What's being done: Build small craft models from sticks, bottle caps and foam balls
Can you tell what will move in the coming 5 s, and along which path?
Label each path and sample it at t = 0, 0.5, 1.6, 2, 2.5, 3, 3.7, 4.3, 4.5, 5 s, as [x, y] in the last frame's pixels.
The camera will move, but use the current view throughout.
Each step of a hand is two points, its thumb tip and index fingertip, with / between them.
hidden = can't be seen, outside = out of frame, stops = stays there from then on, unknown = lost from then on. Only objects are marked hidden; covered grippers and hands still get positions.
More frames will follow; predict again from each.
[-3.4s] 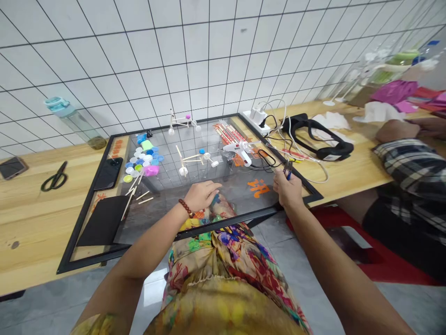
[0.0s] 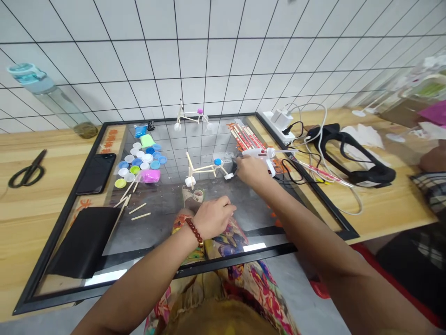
blue and black utility knife: [235, 167] [233, 166] [228, 173] [227, 175] [226, 174] [226, 174] [226, 175] [224, 175] [226, 174] [226, 178]
left hand: [230, 212]/[234, 211] [229, 212]/[233, 213] [211, 191]/[212, 177] stops
right hand: [242, 166]/[238, 164] [241, 165]/[239, 163] [237, 168]/[233, 165] [234, 167]/[231, 165] stops

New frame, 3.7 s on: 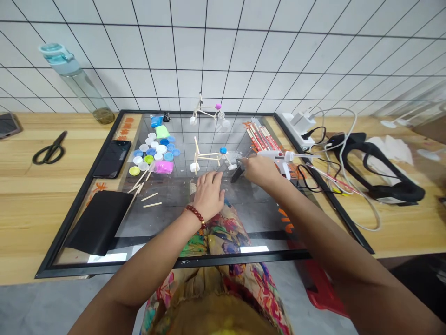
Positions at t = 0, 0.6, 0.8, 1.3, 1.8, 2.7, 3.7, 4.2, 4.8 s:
blue and black utility knife: [238, 173] [235, 173] [238, 172] [238, 177] [243, 167] [241, 166] [256, 166] [252, 161] [249, 163]
right hand: [248, 167]/[244, 164] [245, 165]/[243, 164] [246, 165]/[242, 163] [246, 165]/[242, 164] [249, 168]/[244, 165] [249, 167]/[245, 165] [260, 172]/[257, 172] [258, 167]/[255, 167] [254, 166]/[250, 165]

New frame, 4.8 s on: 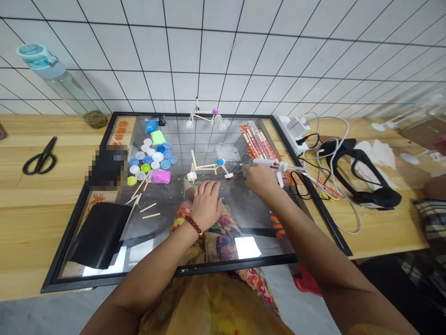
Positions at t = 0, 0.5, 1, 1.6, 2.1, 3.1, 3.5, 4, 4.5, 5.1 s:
blue and black utility knife: [245, 170] [237, 167] [237, 167] [238, 169] [238, 167] [281, 200] [286, 200] [292, 203] stops
left hand: [219, 198]/[220, 184] [220, 199]/[220, 184] [219, 199]/[220, 184] [219, 199]/[220, 184] [219, 199]/[220, 184] [240, 155]/[241, 154] [235, 156]/[235, 156] [248, 165]/[245, 165] stops
right hand: [249, 174]/[246, 172] [245, 168]/[243, 167] [246, 169]/[243, 168] [246, 170]/[243, 168] [245, 169]/[243, 168] [277, 200]/[271, 188] [283, 200]/[275, 187] [288, 201]/[283, 187] stops

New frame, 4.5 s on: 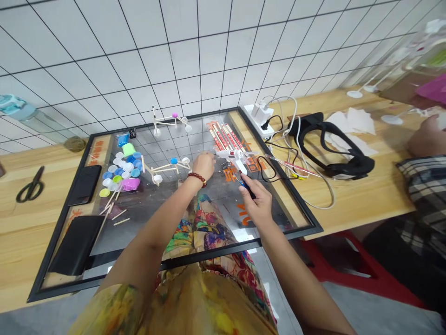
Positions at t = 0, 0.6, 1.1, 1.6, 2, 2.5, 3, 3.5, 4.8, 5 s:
left hand: [211, 162]/[213, 162] [213, 160]/[215, 160] [212, 170]/[216, 169] [222, 173]/[224, 172] [223, 170]/[226, 171] [219, 177]/[224, 175] [228, 171]/[229, 170] [229, 171]/[231, 169] [224, 173]/[227, 175] [222, 169]/[227, 168]
right hand: [241, 188]/[239, 174] [240, 187]/[238, 174] [240, 187]/[238, 173] [244, 186]/[243, 173] [243, 186]/[242, 174] [244, 186]/[244, 174] [245, 186]/[244, 174] [245, 186]/[245, 173] stops

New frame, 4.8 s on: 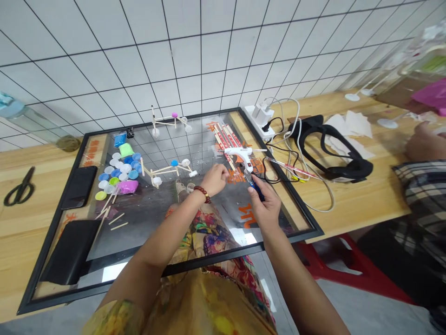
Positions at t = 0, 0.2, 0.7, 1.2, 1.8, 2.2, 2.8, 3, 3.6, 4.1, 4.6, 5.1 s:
blue and black utility knife: [256, 188] [256, 188] [257, 187] [253, 183] [229, 174] [224, 177] [257, 181] [252, 182] [267, 183] [271, 191] [296, 175] [291, 198]
left hand: [225, 175]/[228, 176] [224, 171]/[229, 170] [231, 175]/[235, 175] [225, 177]/[229, 175] [221, 186]/[224, 188] [215, 194]/[218, 194] [272, 276]/[277, 277] [274, 276]/[271, 272] [211, 187]/[214, 188] [271, 278]/[278, 286] [286, 289]/[296, 300] [274, 272]/[268, 244]
right hand: [250, 188]/[251, 175] [250, 188]/[251, 175] [251, 187]/[252, 175] [249, 184]/[245, 173] [230, 179]/[224, 174] [224, 178]/[220, 175] [260, 186]/[253, 180] [258, 189]/[250, 184] [269, 187]/[263, 181] [275, 191]/[268, 182] [300, 172]/[294, 159] [289, 203]/[289, 195]

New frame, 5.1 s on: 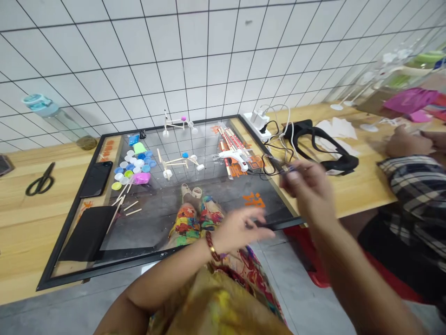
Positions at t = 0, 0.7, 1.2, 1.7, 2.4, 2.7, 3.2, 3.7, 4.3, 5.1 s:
blue and black utility knife: [286, 171] [206, 202] [206, 203] [207, 203] [207, 203] [207, 202] [215, 187] [226, 172] [207, 201] [203, 196]
white hot glue gun: [235, 156] [235, 155] [233, 147] [238, 145] [241, 150] [240, 151] [244, 146] [246, 145] [246, 152] [242, 157]
left hand: [277, 240]/[272, 222] [213, 185]/[217, 197] [213, 186]/[218, 197] [213, 186]/[219, 198] [214, 187]/[219, 198] [212, 185]/[218, 196] [216, 167]/[217, 172] [232, 161]/[232, 159] [211, 181]/[216, 183] [197, 174]/[212, 176]
right hand: [285, 174]/[285, 169] [241, 159]/[244, 161] [230, 156]/[229, 160] [239, 153]/[242, 153] [237, 161]/[246, 158] [237, 162]/[246, 156] [242, 157]/[243, 157] [245, 157]/[245, 156] [247, 162]/[255, 156] [238, 258]/[231, 254]

